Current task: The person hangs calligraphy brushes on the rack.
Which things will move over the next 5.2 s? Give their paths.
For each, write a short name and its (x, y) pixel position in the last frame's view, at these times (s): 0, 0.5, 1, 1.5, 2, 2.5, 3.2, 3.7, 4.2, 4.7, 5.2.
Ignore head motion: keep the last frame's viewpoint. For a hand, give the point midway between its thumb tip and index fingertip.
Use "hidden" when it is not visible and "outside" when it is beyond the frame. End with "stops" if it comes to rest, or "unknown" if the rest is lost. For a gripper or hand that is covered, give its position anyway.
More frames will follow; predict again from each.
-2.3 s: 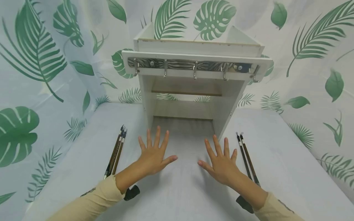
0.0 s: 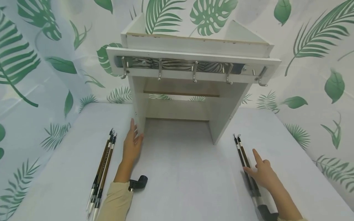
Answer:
reddish-brown calligraphy brush: (246, 162) (246, 162) (250, 164) (262, 145) (264, 138) (263, 135) (263, 138) (263, 135) (260, 134) (252, 135) (246, 130)
right hand: (254, 157) (257, 164) (258, 164) (267, 148) (271, 149) (269, 145) (269, 148) (269, 145) (266, 144) (257, 143) (250, 139)

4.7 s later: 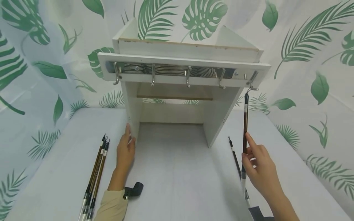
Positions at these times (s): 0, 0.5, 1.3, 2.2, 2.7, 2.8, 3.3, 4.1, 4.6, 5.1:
reddish-brown calligraphy brush: (245, 137) (239, 133) (235, 126) (232, 121) stops
right hand: (250, 145) (243, 141) (238, 135) (234, 129) (235, 133) (237, 135) (242, 146) (242, 161) (242, 165) (242, 165)

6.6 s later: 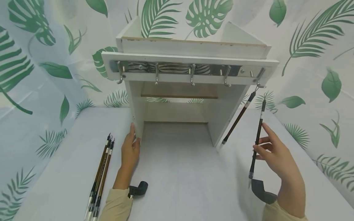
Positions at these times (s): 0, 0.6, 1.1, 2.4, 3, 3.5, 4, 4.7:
black calligraphy brush: (257, 141) (265, 139) (257, 138) (234, 135) (236, 134) (234, 133) (234, 132) (238, 133)
right hand: (262, 134) (270, 133) (262, 136) (239, 137) (241, 136) (239, 136) (239, 134) (244, 136)

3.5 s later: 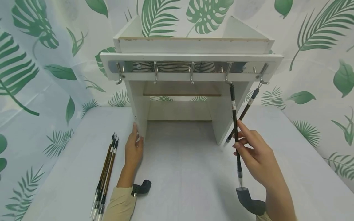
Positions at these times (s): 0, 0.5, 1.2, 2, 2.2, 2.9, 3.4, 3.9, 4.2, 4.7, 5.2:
right hand: (242, 135) (242, 133) (246, 135) stops

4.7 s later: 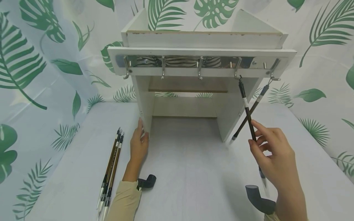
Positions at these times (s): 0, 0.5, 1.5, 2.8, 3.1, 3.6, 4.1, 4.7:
black calligraphy brush: (252, 130) (250, 130) (244, 131) (224, 121) (221, 116) stops
right hand: (258, 133) (255, 133) (250, 131) (227, 127) (228, 125) (264, 107) (276, 94) (246, 103)

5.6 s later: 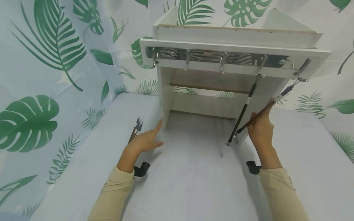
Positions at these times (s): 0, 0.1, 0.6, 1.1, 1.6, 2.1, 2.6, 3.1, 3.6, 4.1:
brown calligraphy brush with black ends: (132, 135) (132, 135) (132, 135) (132, 135) (131, 149) (131, 150) (128, 148) (130, 134) (137, 118) (147, 118)
left hand: (168, 129) (164, 133) (148, 135) (140, 138) (139, 141) (138, 139) (135, 137) (135, 126) (137, 109) (148, 110)

